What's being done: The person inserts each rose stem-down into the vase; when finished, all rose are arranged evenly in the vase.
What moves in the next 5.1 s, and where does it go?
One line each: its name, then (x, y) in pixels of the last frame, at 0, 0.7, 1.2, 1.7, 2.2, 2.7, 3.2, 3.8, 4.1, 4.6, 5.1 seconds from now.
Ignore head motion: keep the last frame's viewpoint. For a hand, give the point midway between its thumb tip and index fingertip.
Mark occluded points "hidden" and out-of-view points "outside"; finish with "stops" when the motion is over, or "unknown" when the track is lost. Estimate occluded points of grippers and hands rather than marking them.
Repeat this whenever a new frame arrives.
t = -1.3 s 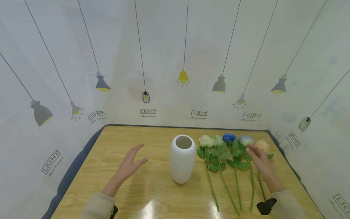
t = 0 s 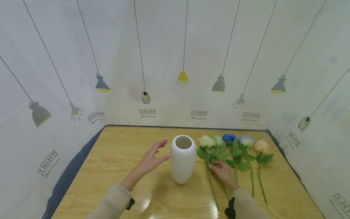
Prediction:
cream white rose: (207, 159) (206, 159) (208, 160) (209, 158) (209, 141) (212, 121) (208, 110) (217, 106) (223, 103) (217, 105) (196, 114)
left hand: (170, 145) (173, 142) (176, 142) stops
right hand: (210, 162) (206, 164) (208, 164) (211, 160) (211, 148) (214, 130) (209, 121) (213, 115) (217, 111) (210, 114) (194, 125)

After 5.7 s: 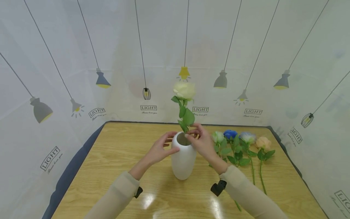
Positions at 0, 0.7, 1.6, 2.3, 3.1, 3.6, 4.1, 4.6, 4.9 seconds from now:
cream white rose: (184, 117) (181, 126) stops
pale green rose: (221, 151) (221, 151) (221, 151) (221, 151) (221, 151) (221, 151) (221, 151) (220, 159) (221, 158)
right hand: (187, 130) (185, 132) (186, 130) (208, 141) (220, 151) (221, 156) (218, 160) stops

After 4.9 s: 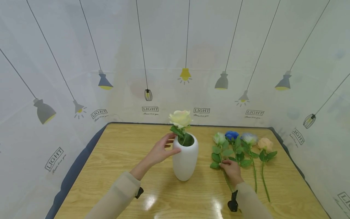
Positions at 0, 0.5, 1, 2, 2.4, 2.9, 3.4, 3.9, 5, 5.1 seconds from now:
pale green rose: (221, 159) (221, 158) (220, 155) (220, 142) (221, 131) (223, 125) (228, 119) (237, 110) (218, 102) (214, 105)
right hand: (219, 160) (220, 161) (220, 157) (219, 148) (219, 140) (218, 136) (221, 130) (227, 117) (208, 116) (205, 118)

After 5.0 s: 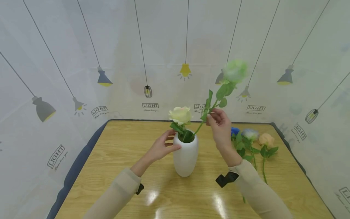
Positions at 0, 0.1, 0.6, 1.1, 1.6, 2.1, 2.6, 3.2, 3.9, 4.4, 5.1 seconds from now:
pale green rose: (216, 102) (212, 105) (197, 113) (192, 115) (191, 115) (190, 114) (189, 115) (189, 122) (191, 123) (191, 123) (193, 121)
right hand: (208, 113) (205, 115) (193, 126) (191, 129) (195, 117) (190, 109) (190, 114) (190, 124) (191, 126) (191, 126) (202, 127)

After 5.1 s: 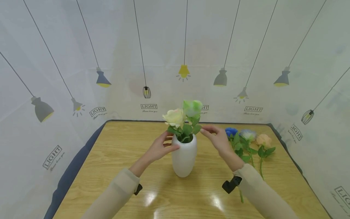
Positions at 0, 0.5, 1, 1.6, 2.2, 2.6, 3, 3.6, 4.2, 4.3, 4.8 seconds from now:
deep blue rose: (235, 145) (235, 145) (235, 145) (235, 145) (236, 151) (235, 152) (234, 148) (227, 132) (226, 114) (226, 111) (226, 106)
right hand: (201, 128) (214, 140) (229, 147) (236, 156) (234, 161) (235, 161) (234, 159) (227, 145) (225, 130) (223, 128) (217, 123)

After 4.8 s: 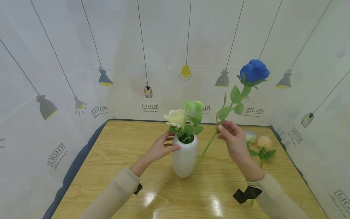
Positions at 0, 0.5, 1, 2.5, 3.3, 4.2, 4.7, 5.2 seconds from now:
deep blue rose: (230, 107) (241, 98) (238, 96) (197, 121) (198, 118) (196, 120) (194, 122) (194, 123)
right hand: (218, 124) (223, 111) (219, 110) (193, 132) (201, 124) (195, 124) (191, 124) (193, 127)

